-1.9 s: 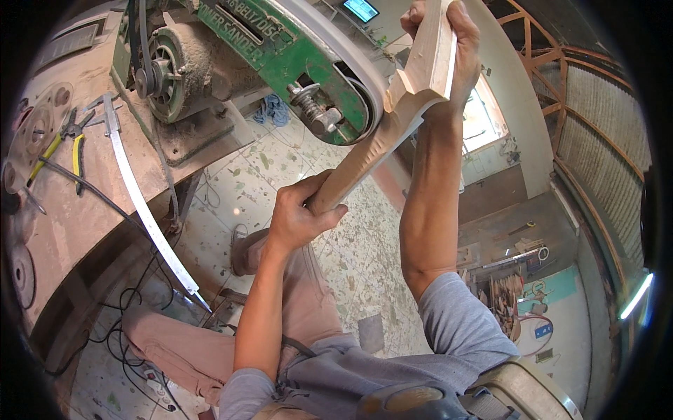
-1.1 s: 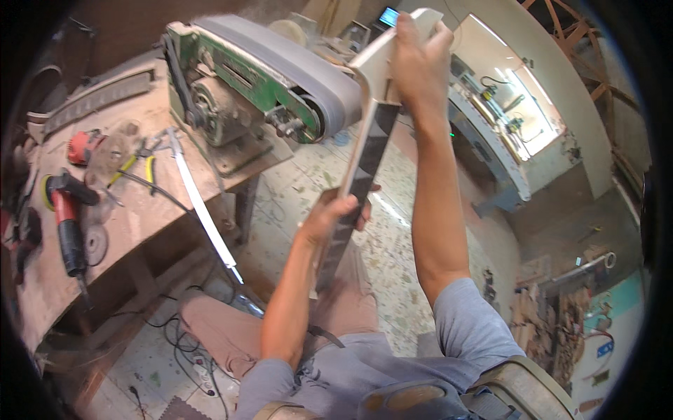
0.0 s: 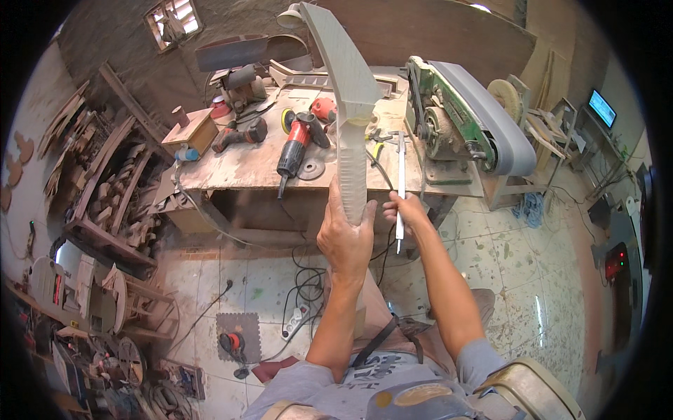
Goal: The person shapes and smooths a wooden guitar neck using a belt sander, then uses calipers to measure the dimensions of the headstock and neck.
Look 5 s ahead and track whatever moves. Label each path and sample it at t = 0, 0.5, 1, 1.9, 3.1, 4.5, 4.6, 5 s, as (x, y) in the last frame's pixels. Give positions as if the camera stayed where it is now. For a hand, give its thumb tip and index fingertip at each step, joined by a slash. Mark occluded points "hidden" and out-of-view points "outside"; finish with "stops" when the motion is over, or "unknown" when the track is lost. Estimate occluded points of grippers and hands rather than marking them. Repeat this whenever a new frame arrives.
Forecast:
wooden guitar neck: (352, 184) (354, 181) (357, 189) (383, 227) (381, 238) (371, 240) (373, 240) (378, 239)
long steel caliper: (401, 184) (415, 175) (435, 179) (427, 205) (441, 221) stops
left hand: (373, 204)/(332, 175) (372, 205)/(333, 172) (374, 216)/(339, 178) (380, 269)/(388, 235) (377, 276)/(388, 242) (369, 280)/(382, 244) (372, 279)/(383, 245) (376, 278)/(387, 244)
right hand: (392, 189)/(391, 200) (416, 203)/(415, 219) (436, 196)/(434, 205) (420, 205)/(413, 206) (424, 221)/(425, 223) (416, 222)/(419, 225) (418, 222)/(421, 227) (421, 222)/(426, 228)

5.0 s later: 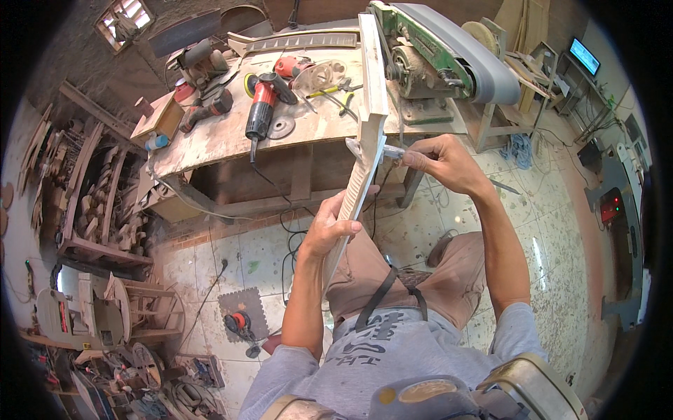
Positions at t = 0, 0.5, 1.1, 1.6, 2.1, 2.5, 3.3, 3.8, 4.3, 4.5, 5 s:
wooden guitar neck: (359, 184) (336, 197) (268, 234) (278, 247) (282, 254) (285, 257) (293, 251) (294, 267) (296, 264) (294, 266) (297, 231)
long steel caliper: (423, 160) (414, 169) (373, 204) (375, 212) (371, 212) (370, 212) (375, 217) (379, 221) (383, 225) (383, 224) (374, 185)
left hand: (362, 226)/(370, 190) (343, 232)/(345, 209) (314, 254)/(307, 245) (305, 261)/(297, 253) (307, 254)/(300, 246) (306, 251)/(301, 244) (323, 261)/(316, 250) (306, 249)/(308, 238) (318, 243)/(314, 227) (308, 255)/(307, 234) (330, 257)/(315, 248)
right hand: (402, 159)/(409, 167) (381, 177)/(403, 174) (334, 226)/(365, 207) (336, 234)/(365, 218) stops

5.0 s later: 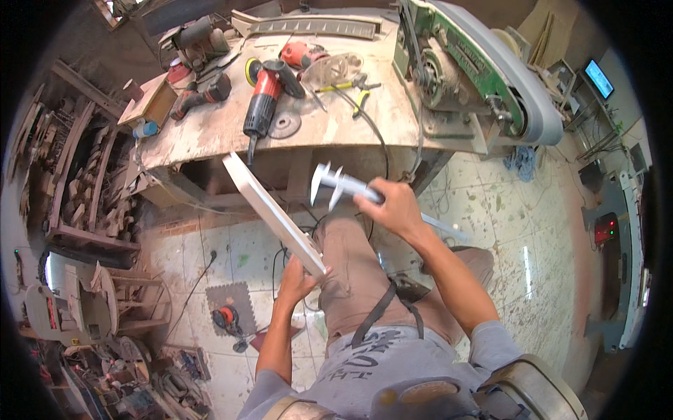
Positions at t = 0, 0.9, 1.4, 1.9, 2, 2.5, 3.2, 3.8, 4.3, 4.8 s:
wooden guitar neck: (294, 239) (414, 159) (558, 196) (528, 177) (527, 176) (533, 180) (530, 184) (536, 180) (527, 182) (537, 186)
long steel caliper: (384, 199) (403, 127) stops
left hand: (328, 269)/(313, 258) (432, 216)/(404, 190) (539, 237)/(530, 211) (513, 213)/(514, 192) (514, 213)/(516, 194) (520, 219)/(523, 204) (521, 220)/(523, 205) (522, 218)/(531, 209) (516, 220)/(519, 205) (522, 218)/(526, 208)
right hand: (358, 197)/(374, 196) (551, 72)/(471, 51) unknown

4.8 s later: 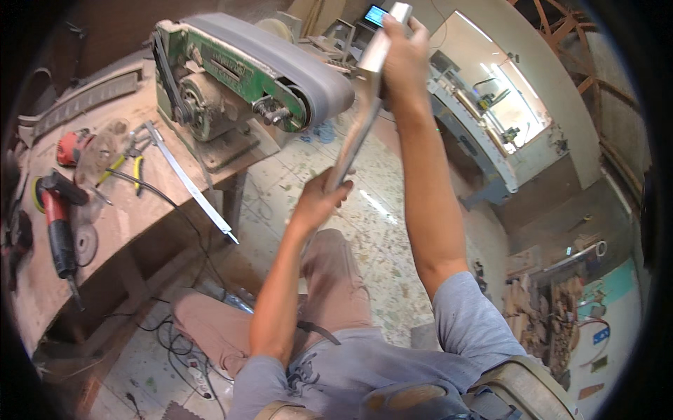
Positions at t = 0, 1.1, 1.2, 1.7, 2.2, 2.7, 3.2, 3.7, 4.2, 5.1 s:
wooden guitar neck: (349, 152) (266, 203) (265, 196) (132, 190) (363, 147) (384, 165) (354, 151) stops
left hand: (349, 187)/(347, 175) (224, 184)/(229, 143) (221, 160)/(192, 99) (208, 241)/(120, 173) (372, 194)/(360, 166) (362, 202)/(347, 172) (340, 188)/(337, 174) (341, 192)/(340, 185) (346, 196)/(349, 186) (353, 195)/(354, 194)
right hand: (389, 17)/(402, 20) (383, 210)/(380, 189) (372, 222)/(376, 200) (321, 262)/(315, 240) (496, 194)/(454, 156) (499, 82)/(453, 42) (449, 44)/(405, 41) (410, 27)/(394, 34) (393, 18)/(388, 25) (383, 15)/(387, 19)

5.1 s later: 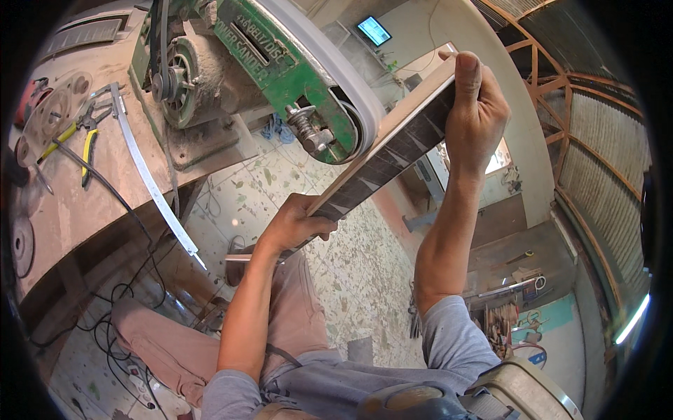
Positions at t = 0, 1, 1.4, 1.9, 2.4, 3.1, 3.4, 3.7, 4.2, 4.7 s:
left hand: (334, 224)/(333, 221) (322, 221)/(314, 196) (322, 218)/(315, 196) (323, 218)/(315, 192) (324, 215)/(317, 193) (329, 216)/(321, 193) stops
right hand: (462, 59)/(445, 57) (500, 74)/(465, 71) (497, 77)/(464, 74) (497, 74)/(460, 67) (495, 71)/(451, 63) (489, 67)/(448, 61) (489, 64)/(451, 61) (485, 60)/(452, 59) (479, 57)/(450, 58) (477, 56)/(449, 58)

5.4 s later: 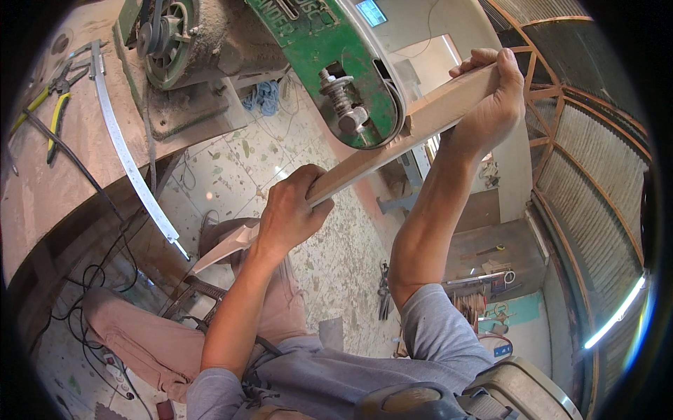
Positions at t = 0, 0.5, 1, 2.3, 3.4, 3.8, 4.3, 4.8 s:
wooden guitar neck: (347, 172) (347, 177) (350, 177) (357, 182) (363, 178) stops
left hand: (326, 200)/(322, 179) (324, 202)/(322, 188) (332, 208)/(327, 196) (340, 221)/(339, 213) (346, 217)/(343, 210) (341, 206)/(337, 192) (337, 204)/(331, 181) (335, 202)/(327, 180)
right hand: (511, 61)/(474, 52) (516, 68)/(466, 53) (521, 57)/(470, 61) (491, 34)/(478, 47) (480, 26)/(479, 29) (494, 36)/(469, 41) (525, 70)/(485, 51) (529, 82)/(491, 60)

